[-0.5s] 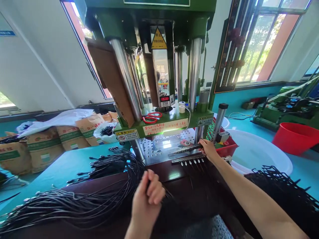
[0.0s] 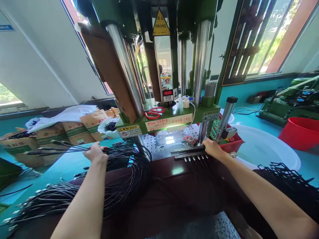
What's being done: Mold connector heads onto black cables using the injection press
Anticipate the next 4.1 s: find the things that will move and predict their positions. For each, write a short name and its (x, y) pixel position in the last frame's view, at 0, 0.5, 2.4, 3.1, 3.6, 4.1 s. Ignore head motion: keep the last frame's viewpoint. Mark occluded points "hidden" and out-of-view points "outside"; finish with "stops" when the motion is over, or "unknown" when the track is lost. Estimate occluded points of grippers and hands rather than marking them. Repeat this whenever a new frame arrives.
bunch of black cables with molded heads: (129, 161) (116, 156) stops
metal fixture bar: (187, 150) (180, 151) stops
fixture bar loaded with metal-tipped black cables: (191, 157) (190, 157) (179, 142) (173, 141) (175, 143) (177, 145)

